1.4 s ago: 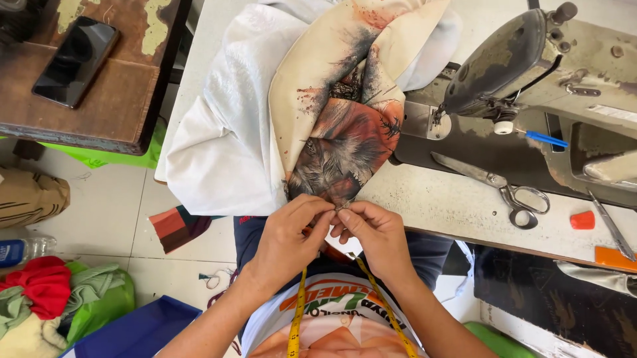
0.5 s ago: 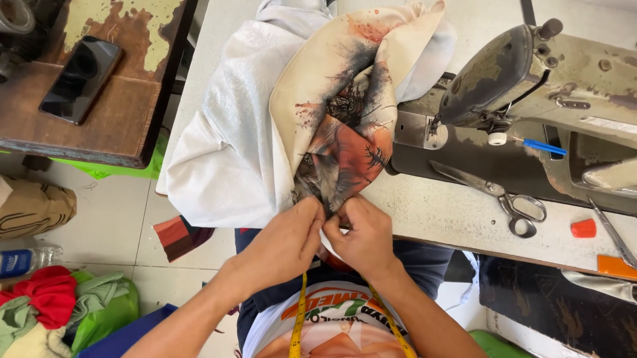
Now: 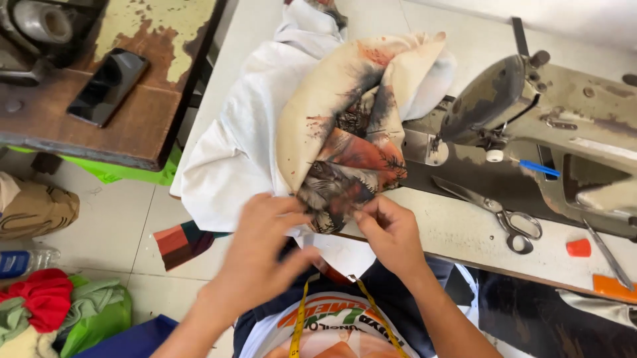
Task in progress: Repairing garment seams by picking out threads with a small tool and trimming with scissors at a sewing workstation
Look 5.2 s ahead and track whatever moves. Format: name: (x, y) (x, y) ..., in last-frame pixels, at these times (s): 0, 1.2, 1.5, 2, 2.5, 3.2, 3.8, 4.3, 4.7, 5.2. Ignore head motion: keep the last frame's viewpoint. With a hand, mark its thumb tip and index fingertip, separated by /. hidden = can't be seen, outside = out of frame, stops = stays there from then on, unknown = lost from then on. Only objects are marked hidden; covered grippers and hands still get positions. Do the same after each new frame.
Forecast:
white and cream printed shirt: (309, 137) (312, 110) (322, 108) (316, 110) (307, 114) (296, 122) (299, 121) (298, 114) (299, 108) (305, 109)
left hand: (307, 241)/(299, 215) (314, 135)/(317, 134) (294, 126)/(300, 134) (309, 126)/(318, 122) (304, 152)/(304, 152) (305, 164)/(306, 164) (291, 155)/(299, 161) (265, 129)/(271, 133) (273, 112)/(278, 112) (309, 149)/(309, 145)
right hand: (362, 214)/(360, 221) (323, 135)/(313, 139) (328, 130)/(320, 135) (336, 130)/(329, 137) (318, 151)/(318, 149) (309, 163)/(317, 168) (314, 158)/(321, 162) (325, 147)/(322, 131) (332, 153)/(334, 159) (351, 151)/(337, 148)

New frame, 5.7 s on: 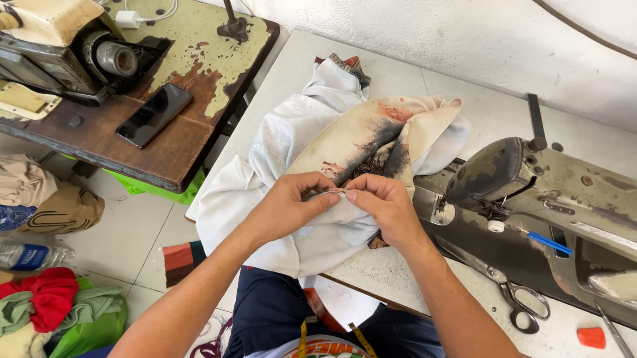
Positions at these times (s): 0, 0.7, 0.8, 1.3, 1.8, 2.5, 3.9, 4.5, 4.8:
white and cream printed shirt: (318, 162) (318, 163) (319, 163) (316, 162) (319, 162) (315, 160) (310, 165) (315, 178) (315, 157)
left hand: (337, 201)/(340, 195) (317, 192)/(323, 189) (322, 195)/(327, 193) (312, 185)/(315, 190) (318, 188)/(319, 190) (329, 185)/(336, 196) (322, 204)/(324, 204) (299, 172)/(304, 167) (326, 186)/(331, 184)
right hand: (350, 197)/(341, 193) (339, 195)/(332, 194) (339, 195)/(332, 193) (340, 188)/(333, 186) (340, 191)/(334, 189) (350, 192)/(343, 193) (326, 203)/(331, 208) (343, 194)/(347, 190) (344, 189)/(337, 181)

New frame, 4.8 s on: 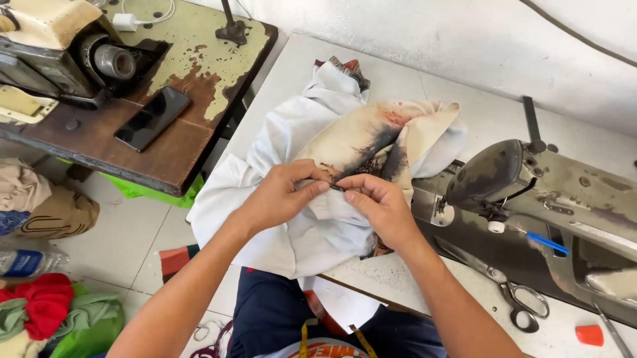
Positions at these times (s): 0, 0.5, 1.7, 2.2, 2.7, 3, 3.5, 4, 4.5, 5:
white and cream printed shirt: (317, 159) (317, 160) (323, 163) (332, 164) (298, 170) (283, 177) (284, 169) (291, 175) (300, 172) (300, 170)
left hand: (327, 187)/(332, 186) (330, 191)/(336, 193) (331, 171)/(340, 163) (322, 169)/(328, 167) (181, 87)/(186, 93) (163, 135)/(166, 127) (319, 203)/(331, 198) (308, 215)/(319, 213) (316, 217)/(327, 214) (306, 206)/(313, 208)
right hand: (345, 190)/(338, 183) (343, 191)/(335, 188) (355, 187)/(349, 186) (357, 186)/(350, 182) (345, 194)/(343, 181) (361, 181)/(360, 169) (382, 206)/(370, 210) (343, 218)/(337, 208) (328, 221)/(327, 222) (331, 228)/(330, 231)

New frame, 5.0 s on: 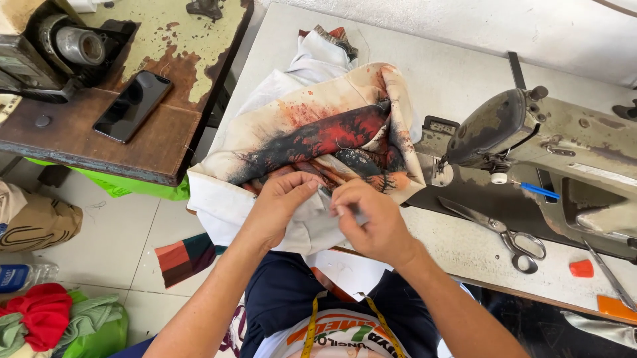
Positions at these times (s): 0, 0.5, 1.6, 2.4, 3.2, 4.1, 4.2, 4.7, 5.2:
white and cream printed shirt: (304, 144) (310, 149) (284, 138) (309, 131) (308, 128) (305, 139) (300, 123) (294, 132) (294, 132)
left hand: (313, 182)/(319, 182) (359, 240)/(362, 235) (262, 141)/(265, 125) (356, 157)/(363, 159) (365, 159)/(368, 160) (322, 132)/(324, 128) (354, 144)/(357, 139) (361, 169)/(360, 169) (358, 180)/(363, 178)
right hand: (344, 198)/(343, 201) (358, 216)/(359, 228) (368, 169)/(359, 163) (381, 172)/(371, 171) (379, 170)/(370, 170) (385, 168)/(376, 169) (386, 168)/(377, 168) (385, 169)/(379, 163) (369, 176)/(374, 181)

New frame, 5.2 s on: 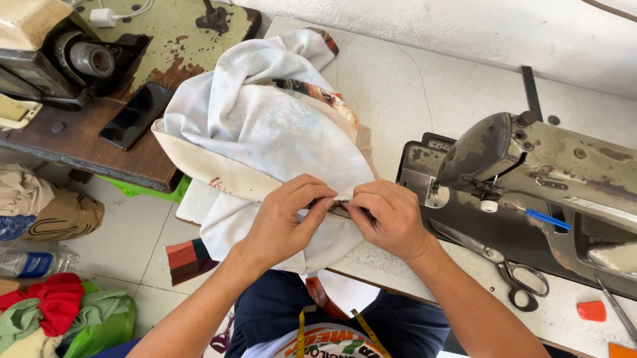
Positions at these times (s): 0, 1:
left hand: (333, 201)/(338, 199) (316, 193)/(320, 191)

